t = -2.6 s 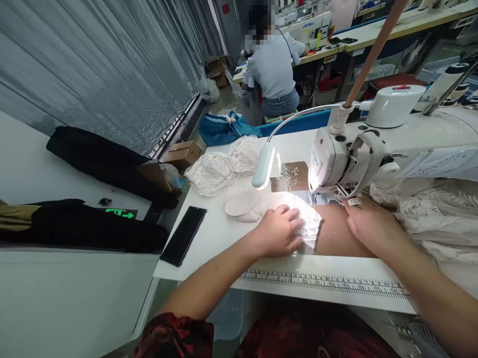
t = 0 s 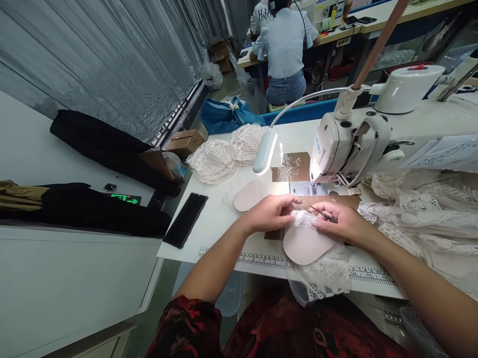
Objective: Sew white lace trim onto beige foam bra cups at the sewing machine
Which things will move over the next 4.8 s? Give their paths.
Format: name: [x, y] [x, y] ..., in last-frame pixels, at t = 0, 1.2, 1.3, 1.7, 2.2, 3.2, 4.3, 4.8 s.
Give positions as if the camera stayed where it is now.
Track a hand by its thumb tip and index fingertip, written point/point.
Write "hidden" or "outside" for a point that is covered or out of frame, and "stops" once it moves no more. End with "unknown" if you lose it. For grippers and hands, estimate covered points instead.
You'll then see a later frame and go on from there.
beige foam bra cup with white lace: [309, 245] [306, 249] [306, 248] [309, 248] [317, 251] [331, 257] stops
beige foam bra cup with white lace: [250, 196] [250, 196] [250, 196] [250, 196] [272, 205] [282, 232] [282, 232] [281, 228]
small dark metal thread snips: [324, 214] [316, 222] [315, 222] [314, 219] [313, 215] [311, 206] [304, 208] [310, 207]
left hand: [295, 220]/[303, 206] [312, 223]/[310, 228] [312, 225]/[310, 230] [316, 224]/[310, 233] [278, 200]/[277, 189] [301, 217]/[296, 214] [300, 217]/[294, 224] [294, 212]/[293, 217]
right hand: [312, 222]/[311, 215] [320, 225]/[315, 225] [317, 225]/[313, 225] [315, 218]/[312, 222] unknown

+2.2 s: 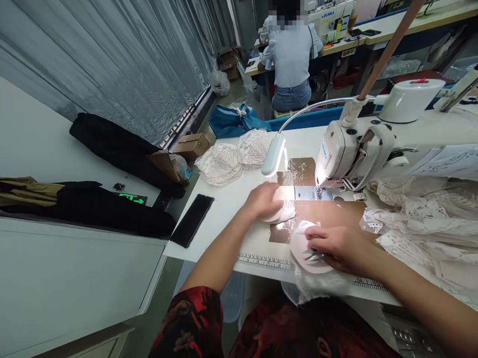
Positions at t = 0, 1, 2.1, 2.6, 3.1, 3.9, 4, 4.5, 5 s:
beige foam bra cup with white lace: [323, 255] [338, 263] stops
beige foam bra cup with white lace: [278, 207] [291, 237] [290, 238] [289, 234] [291, 233] [292, 229] [292, 229] [287, 224] [294, 233]
small dark metal thread snips: [319, 218] [316, 209] [309, 211] [315, 210] [316, 211] [325, 244] [326, 243] [320, 211] [318, 210]
left hand: [283, 203]/[282, 192] [307, 220]/[302, 217] [306, 219]/[299, 226] [299, 215]/[299, 219] [301, 214]/[298, 219] [295, 216]/[280, 226] [297, 217]/[285, 224] [290, 202]/[287, 204] [302, 215]/[296, 214]

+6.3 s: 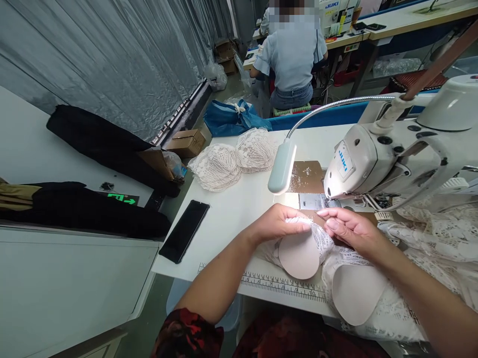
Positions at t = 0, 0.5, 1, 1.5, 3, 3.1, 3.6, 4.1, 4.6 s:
beige foam bra cup with white lace: [299, 252] [300, 257] [300, 260] [299, 265] [313, 229] [313, 226] [309, 221] [308, 214] [307, 209]
small dark metal thread snips: [321, 228] [319, 228] [318, 229] [322, 232] [334, 230] stops
left hand: [311, 229]/[311, 229] [317, 233]/[317, 233] [317, 237]/[312, 236] [320, 236]/[317, 236] [319, 231]/[325, 209] [318, 229]/[324, 206] [313, 221]/[325, 208] [320, 218]/[326, 210] [317, 214]/[324, 206]
right hand: [326, 220]/[316, 217] [316, 230]/[311, 229] [320, 232]/[318, 232] [313, 231]/[318, 229] [347, 232]/[329, 219] [343, 232]/[329, 219] [346, 233]/[327, 219] [347, 230]/[327, 215] [346, 231]/[326, 214]

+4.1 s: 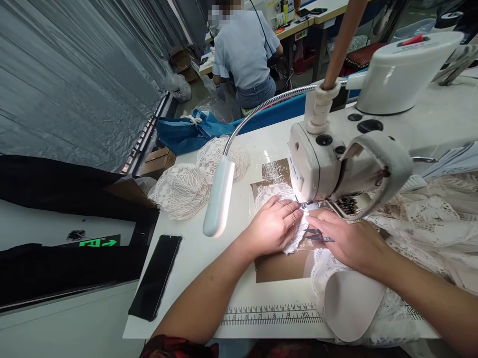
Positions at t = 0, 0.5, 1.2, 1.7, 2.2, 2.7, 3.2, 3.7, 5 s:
beige foam bra cup with white lace: [286, 223] [284, 217] [283, 235] [294, 268] [286, 275] [291, 275] [288, 285] [288, 285] [295, 272]
small dark metal thread snips: [316, 236] [315, 236] [329, 228] [316, 231] [308, 241] [305, 245] [301, 249] [301, 245] [314, 235]
left hand: [298, 227]/[304, 213] [295, 222]/[301, 209] [292, 233]/[290, 227] [282, 247]/[277, 249] [290, 252]/[282, 250] [296, 257]/[298, 254] [299, 262]/[294, 266] [300, 260]/[285, 266] [292, 243]/[291, 243]
right hand: [328, 232]/[306, 219] [328, 233]/[305, 219] [322, 228]/[308, 219] [306, 242]/[297, 223] [294, 247]/[294, 247] [306, 233]/[301, 224] [300, 257]/[297, 251] [300, 249]/[298, 248] [299, 242]/[296, 245]

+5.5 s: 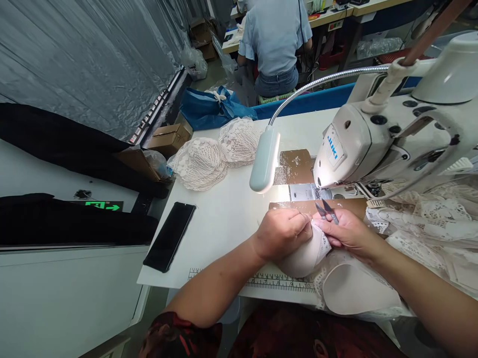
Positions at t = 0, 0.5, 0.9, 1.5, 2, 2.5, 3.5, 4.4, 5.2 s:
beige foam bra cup with white lace: [305, 251] [307, 245] [306, 242] [294, 243] [314, 238] [312, 242] stops
small dark metal thread snips: [328, 211] [331, 212] [329, 213] [326, 220] [338, 212] [323, 219] [317, 220] [324, 218] [318, 214]
left hand: [308, 221]/[305, 226] [308, 222]/[308, 225] [301, 221]/[298, 228] [310, 221]/[299, 219] [308, 219]/[301, 219] [308, 217]/[313, 217] [310, 218]/[309, 221] stops
right hand: [311, 225]/[315, 230] [315, 217]/[314, 224] [318, 213]/[320, 224] [314, 224]/[312, 223] [325, 215]/[322, 206] [320, 222]/[313, 204] [321, 225]/[313, 208] [323, 222]/[315, 204] [322, 221]/[315, 203]

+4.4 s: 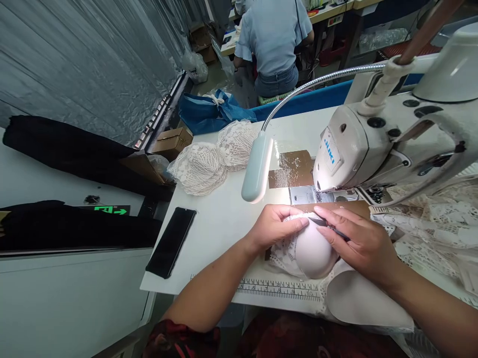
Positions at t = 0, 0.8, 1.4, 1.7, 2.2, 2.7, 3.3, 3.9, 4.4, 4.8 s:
small dark metal thread snips: [324, 224] [318, 219] [319, 218] [323, 224] [328, 222] [324, 225] [333, 223] [339, 220] [321, 222] [320, 222]
right hand: [323, 227]/[315, 209] [323, 226]/[315, 208] [323, 225]/[317, 208] [322, 228]/[313, 209] [323, 224]/[317, 209] [322, 227]/[314, 212] [318, 222]/[316, 221] [326, 223]/[319, 208] [322, 226]/[314, 209] [320, 226]/[312, 209]

